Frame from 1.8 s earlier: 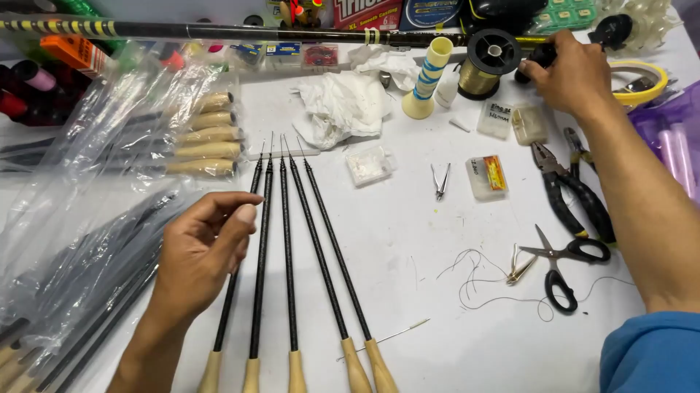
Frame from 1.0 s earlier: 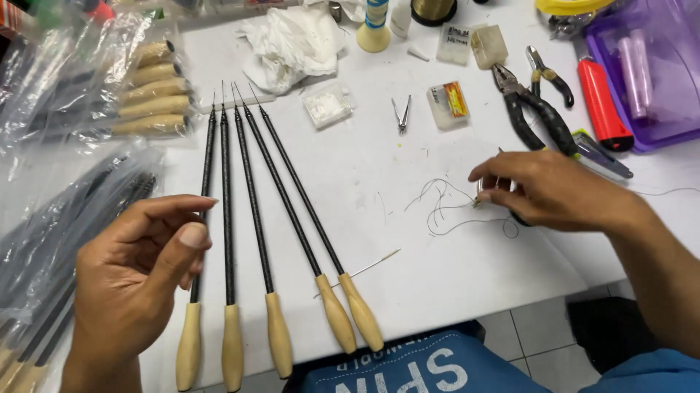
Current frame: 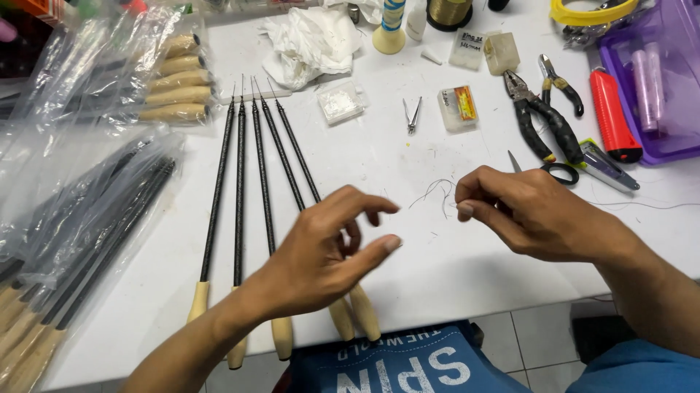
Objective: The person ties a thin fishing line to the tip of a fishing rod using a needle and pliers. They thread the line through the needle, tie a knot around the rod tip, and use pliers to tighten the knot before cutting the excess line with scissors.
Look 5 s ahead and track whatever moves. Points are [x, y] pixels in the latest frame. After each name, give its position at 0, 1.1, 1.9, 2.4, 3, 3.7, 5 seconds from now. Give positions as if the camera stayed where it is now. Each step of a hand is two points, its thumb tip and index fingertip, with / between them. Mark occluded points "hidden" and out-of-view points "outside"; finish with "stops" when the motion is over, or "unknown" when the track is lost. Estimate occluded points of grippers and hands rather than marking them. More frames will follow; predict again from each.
long thin black line: [459, 210] [262, 260] [160, 151] [162, 122] [170, 116] [175, 117] [181, 114]
left hand: [395, 245]/[397, 215] [52, 341]/[55, 348] [188, 141]/[221, 174] [209, 126]/[221, 152] [220, 153]/[235, 146] [219, 136]/[231, 137] [222, 141]/[228, 132]
right hand: [465, 212]/[463, 208] [501, 191]/[496, 179] [221, 144]/[216, 141] [227, 127]/[223, 116] [241, 120]/[242, 119] [247, 121]/[246, 115] [261, 124]/[253, 110]

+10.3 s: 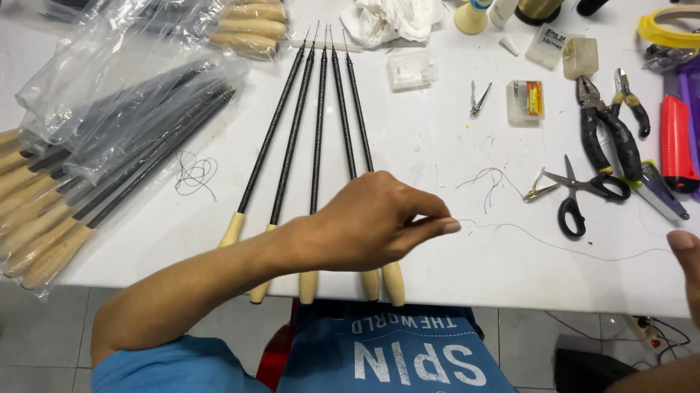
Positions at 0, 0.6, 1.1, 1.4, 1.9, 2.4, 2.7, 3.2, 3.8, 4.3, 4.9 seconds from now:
black rod with wooden handle: [369, 162] [369, 162] [369, 162] [369, 162] [369, 162] [369, 162] [369, 162] [382, 175] [410, 178] [376, 240] [373, 305]
long thin black line: [514, 227] [445, 225] [484, 204] [492, 204] [492, 202] [490, 199] [490, 201] [493, 198] [497, 198] [501, 194] [444, 204]
left hand: [455, 228]/[446, 232] [431, 224]/[428, 226] [350, 149]/[342, 154] [290, 106]/[287, 99] [318, 103]/[309, 103] [368, 91]/[354, 105] [355, 91]/[355, 105] [355, 86]/[350, 97] [412, 81]/[407, 87] [416, 164]/[415, 146] [417, 270]/[421, 248]

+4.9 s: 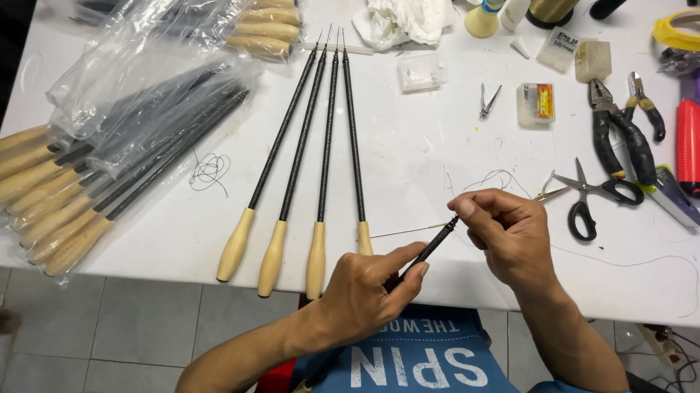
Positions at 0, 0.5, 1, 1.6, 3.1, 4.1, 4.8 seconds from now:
black rod with wooden handle: [377, 300] [388, 295] [378, 298] [373, 308] [368, 289] [385, 284] [386, 283]
long thin black line: [452, 204] [486, 203] [474, 197] [470, 194] [502, 180] [478, 201] [471, 201]
left hand: [423, 268]/[427, 248] [442, 266]/[445, 248] [437, 250]/[454, 219] [444, 232]/[466, 223] [445, 200]/[452, 200] [466, 209]/[471, 198] [458, 216]/[454, 191]
right hand: [463, 204]/[450, 208] [499, 195]/[488, 206] [481, 190]/[476, 203] [478, 186]/[475, 200] [508, 183]/[511, 175] [481, 209]/[490, 205] [470, 207]/[482, 205]

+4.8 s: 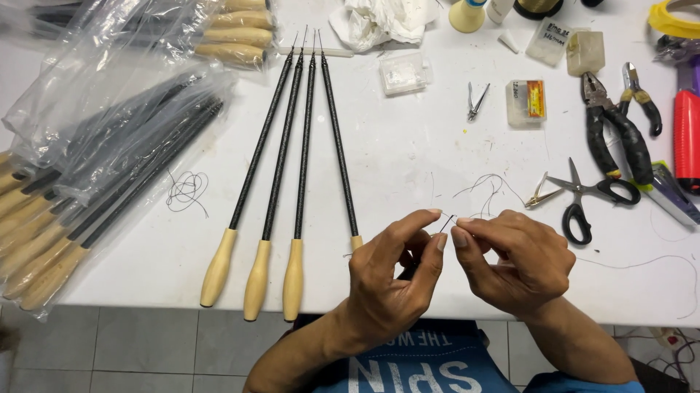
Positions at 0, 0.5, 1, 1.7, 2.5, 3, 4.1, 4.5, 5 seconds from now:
left hand: [442, 239]/[436, 215] [440, 238]/[443, 212] [431, 236]/[438, 211] [427, 233]/[443, 216] [436, 240]/[453, 222] [450, 242]/[460, 221] [441, 216]/[451, 226] [440, 217]/[450, 226] [431, 223]/[430, 208]
right hand: [456, 227]/[467, 224] [459, 225]/[468, 223] [448, 241]/[493, 184] [467, 229]/[442, 205] [467, 227]/[457, 215] [461, 224]/[461, 212] [467, 226]/[463, 221] [460, 225]/[459, 220] [453, 219]/[461, 220]

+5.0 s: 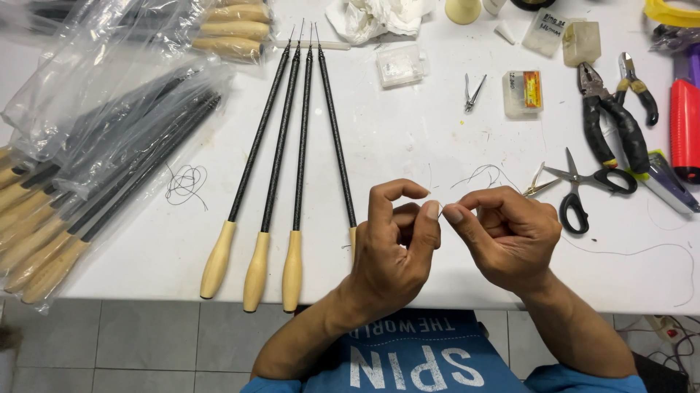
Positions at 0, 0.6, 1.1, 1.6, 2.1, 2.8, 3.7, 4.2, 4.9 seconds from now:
black rod with wooden handle: [363, 300] [367, 301] [365, 299] [352, 299] [350, 293] [347, 297] [349, 299] [350, 307] [342, 306]
left hand: [427, 207]/[426, 193] [445, 230]/[443, 208] [438, 219]/[446, 203] [426, 216]/[435, 201] [424, 214]/[432, 203] [415, 213]/[429, 206] [424, 217]/[444, 216] [419, 213]/[440, 217] [406, 211]/[419, 232]
right hand: [450, 206]/[458, 206] [450, 207]/[462, 209] [453, 205]/[463, 209] [470, 213]/[464, 215] [469, 209]/[465, 212] [472, 205]/[468, 207] [469, 206]/[465, 208] [463, 205]/[461, 209] [458, 205]/[455, 209]

